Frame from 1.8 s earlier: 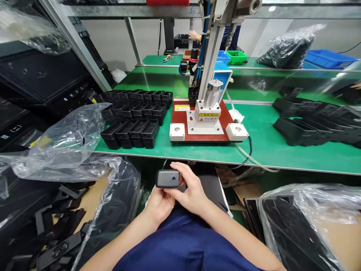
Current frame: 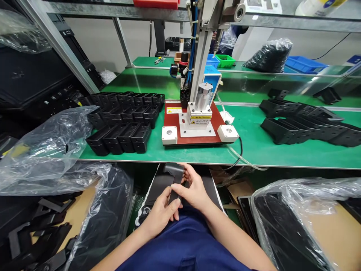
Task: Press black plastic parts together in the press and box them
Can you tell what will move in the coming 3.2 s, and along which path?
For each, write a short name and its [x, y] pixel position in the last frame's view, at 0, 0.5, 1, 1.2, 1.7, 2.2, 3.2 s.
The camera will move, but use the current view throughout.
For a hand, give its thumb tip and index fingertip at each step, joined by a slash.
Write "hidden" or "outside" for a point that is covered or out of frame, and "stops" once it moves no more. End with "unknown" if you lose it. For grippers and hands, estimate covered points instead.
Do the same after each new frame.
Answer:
black L-shaped plastic bracket: [176, 179] [170, 190] [168, 185] [168, 182] [168, 183] [172, 183] [204, 116]
left hand: [181, 199]/[181, 197] [166, 191]/[163, 175] [156, 183]/[156, 170] [157, 182]/[160, 168] [173, 193]/[162, 171] [175, 193]/[165, 170] [191, 116]/[189, 107]
right hand: [171, 186]/[176, 164] [172, 198]/[171, 172] [176, 192]/[172, 171] [176, 188]/[174, 171] [180, 185]/[173, 190] [187, 184]/[174, 192] [217, 128]/[219, 113]

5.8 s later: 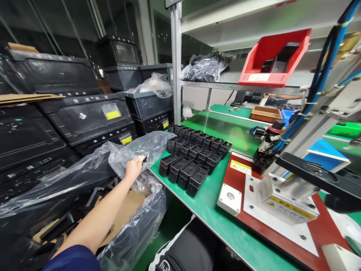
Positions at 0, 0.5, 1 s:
left hand: [142, 160]/[145, 159] [139, 150]/[140, 150] [195, 166]/[199, 161]

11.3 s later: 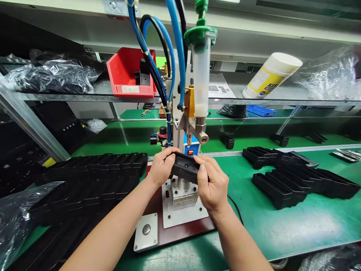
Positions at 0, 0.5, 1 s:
right hand: [202, 167]/[193, 159] [204, 169]/[193, 160] [192, 178]/[204, 158]

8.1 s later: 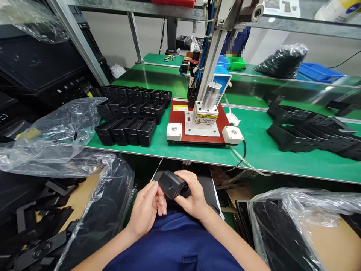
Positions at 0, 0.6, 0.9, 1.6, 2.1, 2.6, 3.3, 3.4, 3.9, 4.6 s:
black L-shaped plastic bracket: [173, 184] [173, 185] [171, 185] [177, 185] [178, 180] [180, 183] [185, 179] [184, 179] [185, 180] [207, 139]
left hand: [158, 182]/[161, 197] [160, 175]/[161, 196] [160, 174]/[163, 188] [163, 179]/[166, 175] [166, 192]/[165, 170] [165, 190]/[160, 170] [168, 189]/[167, 168] [167, 188]/[167, 168] [165, 185]/[171, 169] [198, 126]/[201, 123]
right hand: [175, 193]/[177, 175] [173, 196]/[177, 178] [175, 192]/[175, 177] [186, 185]/[181, 176] [193, 197]/[197, 187] [201, 201]/[206, 189] [196, 189]/[196, 176] [196, 187]/[195, 176] [206, 182]/[190, 182] [212, 148]/[211, 132]

